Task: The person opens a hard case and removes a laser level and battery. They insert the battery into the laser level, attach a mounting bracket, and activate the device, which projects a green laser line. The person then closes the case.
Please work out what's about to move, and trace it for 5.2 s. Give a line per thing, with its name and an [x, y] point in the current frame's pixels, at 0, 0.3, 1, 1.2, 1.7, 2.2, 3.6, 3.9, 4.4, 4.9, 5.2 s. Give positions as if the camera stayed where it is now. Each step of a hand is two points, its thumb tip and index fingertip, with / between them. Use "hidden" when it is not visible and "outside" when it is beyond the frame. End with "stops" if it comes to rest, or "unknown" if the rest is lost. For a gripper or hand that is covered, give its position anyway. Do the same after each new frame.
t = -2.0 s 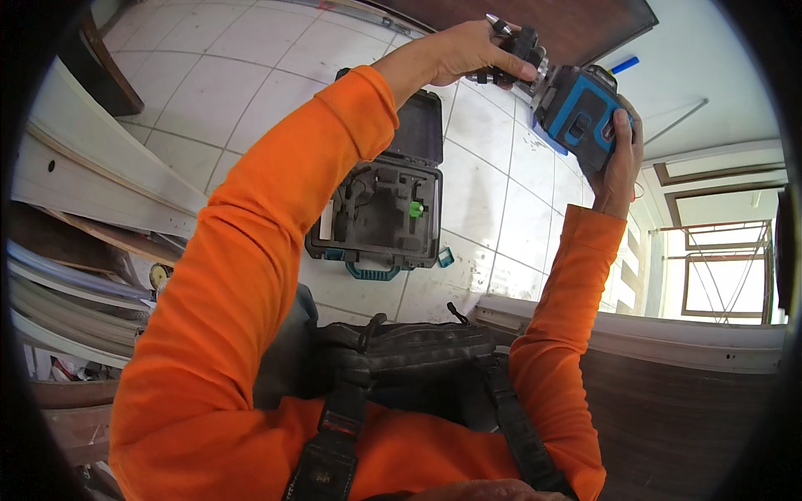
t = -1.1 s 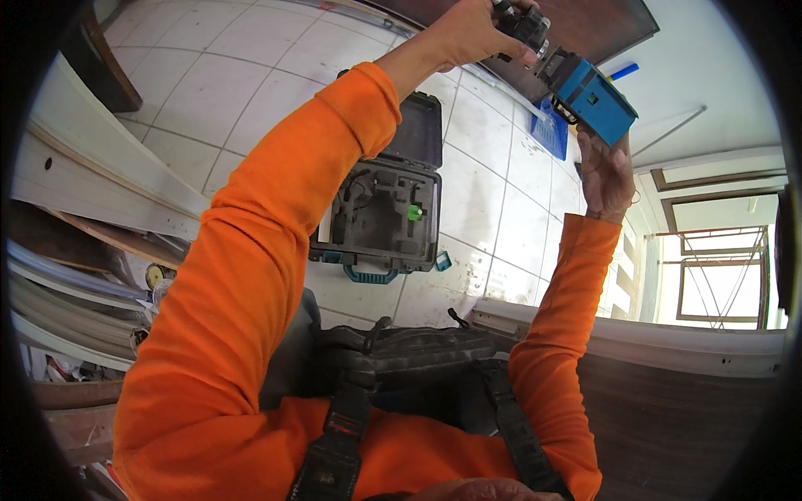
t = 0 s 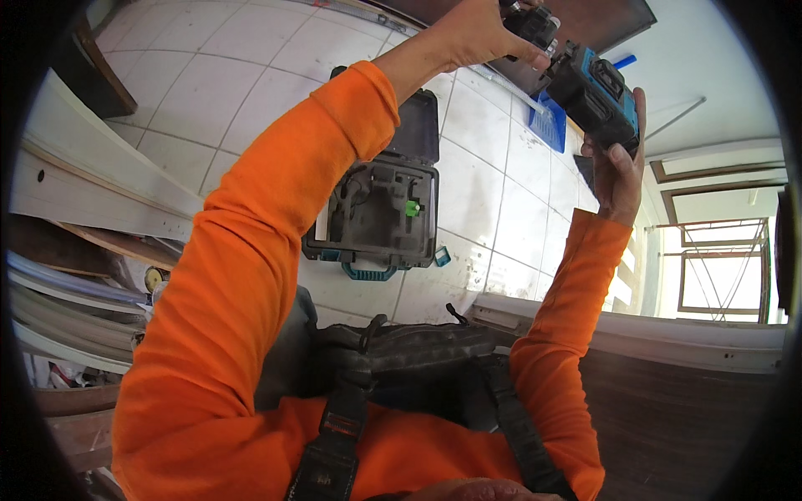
blue and black laser level: [594, 98] [605, 93] [584, 90] [590, 85] [582, 82] [585, 92] [580, 99] [589, 93] [583, 85] [569, 99] [584, 77]
small black tripod mount: [531, 28] [545, 20] [527, 21] [522, 25] [514, 22] [520, 27] [527, 31] [534, 27] [519, 35] [524, 32] [508, 39]
left hand: [544, 65]/[540, 4] [556, 61]/[556, 1] [544, 52]/outside [541, 40]/outside [534, 49]/[526, 5] [542, 49]/[533, 6] [543, 60]/[534, 15] [548, 54]/[539, 10] [537, 41]/[529, 3] [538, 44]/[530, 2] [529, 38]/[519, 7]
right hand: [612, 140]/[630, 90] [641, 133]/[618, 101] [626, 100]/[609, 89] [632, 125]/[626, 86] [632, 111]/[600, 91] [626, 118]/[608, 93] [635, 117]/[595, 110] [638, 128]/[603, 109] [621, 119]/[601, 93] [623, 102]/[592, 104] [627, 113]/[606, 99]

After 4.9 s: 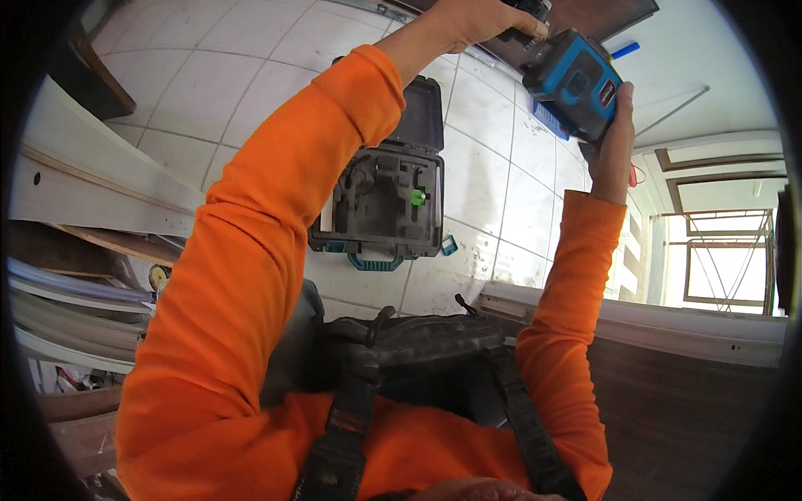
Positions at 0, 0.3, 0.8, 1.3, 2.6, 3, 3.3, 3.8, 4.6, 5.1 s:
blue and black laser level: [574, 83] [589, 60] [576, 83] [529, 136] [502, 199] stops
small black tripod mount: [526, 15] [510, 23] [512, 40] [479, 132] [476, 205] stops
teal plastic case latch: [449, 245] [449, 245] [449, 245] [449, 245] [451, 244] [453, 248] [422, 260] [418, 281] [436, 263] [442, 257]
left hand: [541, 27]/outside [531, 21]/outside [534, 40]/[520, 12] [484, 109]/[466, 120] [376, 44]/[377, 49] [403, 152]/[402, 149] [391, 179]/[391, 175] [379, 201]/[379, 202] [330, 259]/[336, 248] [313, 113]/[300, 109]
right hand: [629, 86]/[597, 88] [634, 97]/[612, 83] [605, 85]/[598, 92] [541, 124]/[554, 127] [443, 256]/[448, 235] [446, 254]/[446, 247] [423, 267]/[426, 261] [417, 275]/[414, 270] [431, 247]/[424, 260] [435, 245]/[432, 253]

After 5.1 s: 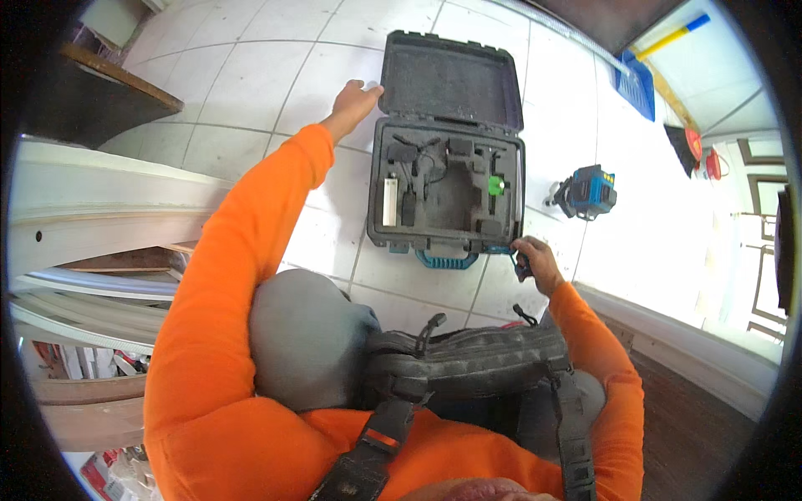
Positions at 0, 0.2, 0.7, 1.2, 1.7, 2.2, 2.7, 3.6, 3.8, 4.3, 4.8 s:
black hard case with teal handle: [447, 169] [441, 160] [457, 167] [450, 177] [444, 180] [446, 189] stops
teal plastic case latch: [520, 263] [519, 258] [537, 233] [537, 246] [516, 273] [497, 276] [520, 280] [500, 255] [498, 257] [501, 249] [503, 252]
left hand: [376, 93]/[362, 90] [393, 94]/[385, 84] [380, 103]/[373, 88] [389, 104]/[381, 97] [381, 93]/[373, 85] [388, 244]/[394, 238] [387, 247]/[389, 248] stops
right hand: [516, 242]/[512, 249] [525, 254]/[519, 247] [534, 236]/[531, 224] [537, 247]/[533, 235] [513, 256]/[507, 253] [492, 258]/[493, 265] [503, 256]/[500, 273] [496, 249]/[498, 244] [498, 244]/[501, 242] [505, 234]/[506, 233] [508, 236]/[506, 235]

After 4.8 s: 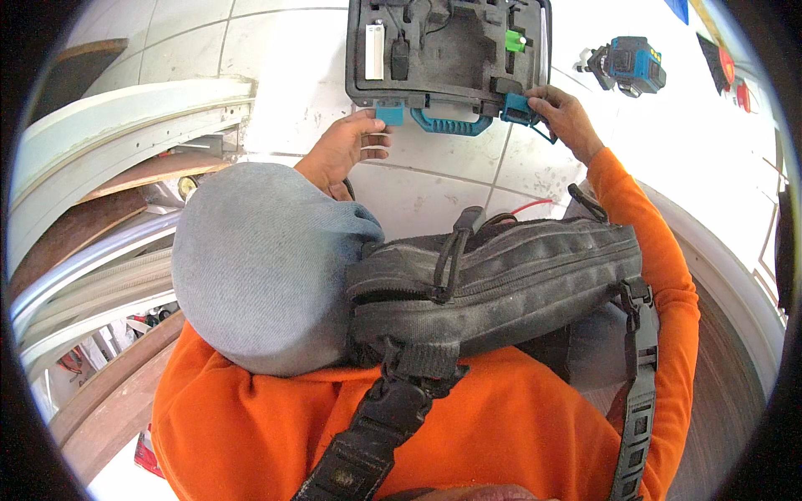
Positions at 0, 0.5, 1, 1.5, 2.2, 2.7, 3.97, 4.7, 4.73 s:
teal plastic case latch: [529, 116] [534, 125] [526, 102] [426, 99] [428, 86] [415, 85] [428, 80] [405, 95] [405, 95]
left hand: [380, 115]/[389, 117] [386, 125]/[385, 117] [392, 124]/[391, 118] [385, 117]/[400, 118] [387, 108]/[403, 117] [387, 118]/[401, 115] [383, 102]/[399, 112] [395, 113]/[402, 114] [397, 114]/[403, 114]
right hand: [531, 99]/[528, 99] [533, 109]/[532, 110] [524, 86]/[510, 79] [435, 87]/[420, 82] [435, 71]/[425, 64] [423, 81]/[414, 66] [434, 74]/[423, 61] [419, 95]/[407, 79] [419, 96]/[407, 79]

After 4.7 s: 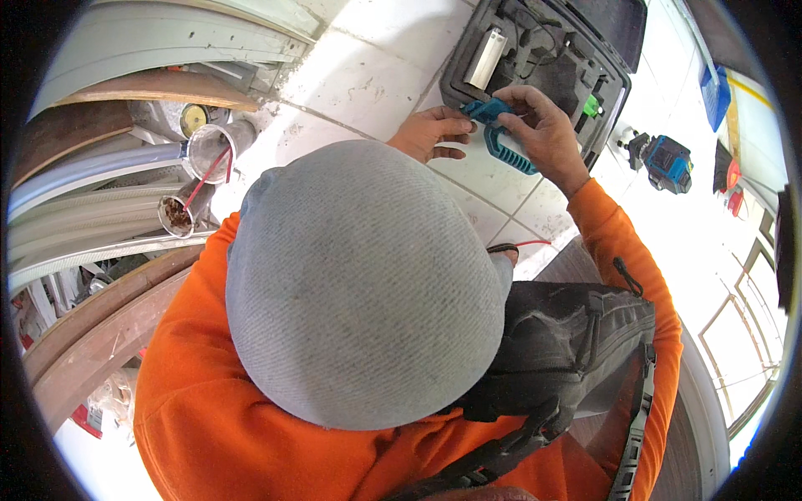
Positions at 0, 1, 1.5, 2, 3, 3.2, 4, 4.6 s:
teal plastic case latch: [491, 110] [447, 166] [541, 198] [577, 197] [495, 105] [485, 96] stops
left hand: [469, 121]/[469, 122] [453, 113]/[461, 117] [454, 102]/[457, 111] [449, 99]/[451, 108] [457, 102]/[462, 110] [458, 107]/[463, 110] [460, 110]/[448, 91] [461, 101]/[459, 81]
right hand: [504, 117]/[499, 96] [455, 182]/[449, 155] [544, 182]/[541, 174] [578, 168]/[563, 181] [511, 113]/[506, 95] [497, 99]/[493, 83] [488, 97]/[489, 79] [487, 115]/[499, 90]

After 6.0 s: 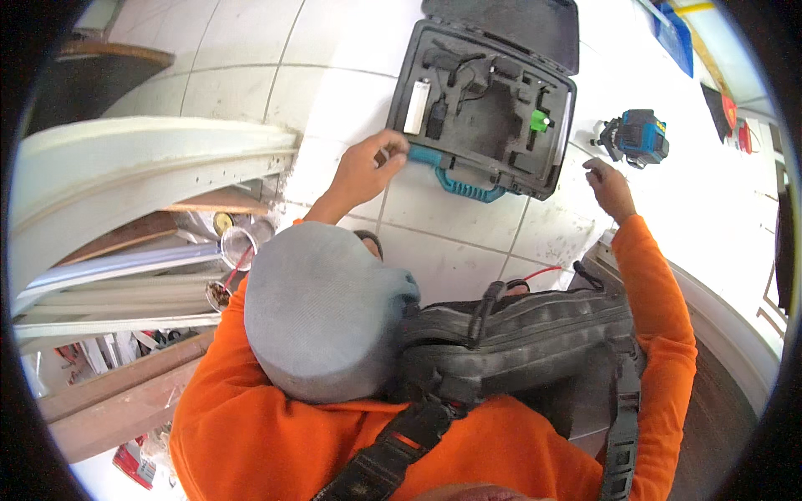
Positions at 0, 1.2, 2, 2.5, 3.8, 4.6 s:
blue and black laser level: [640, 137] [640, 137] [640, 137] [633, 143] [635, 153] [633, 156]
small black tripod mount: [609, 137] [609, 137] [609, 137] [603, 147] [606, 163] [604, 164]
black battery pack: [508, 68] [506, 65] [687, 98] [633, 76] [630, 141] [637, 144]
left hand: [404, 161]/[407, 151] [501, 70]/[505, 50] [697, 75]/[680, 75] [648, 55]/[649, 70] [644, 128]/[621, 134] [639, 131]/[619, 139]
right hand: [588, 179]/[586, 171] [569, 148]/[574, 160] [684, 116]/[695, 103] [634, 154]/[644, 127] [644, 132]/[656, 134] [641, 139]/[656, 135]

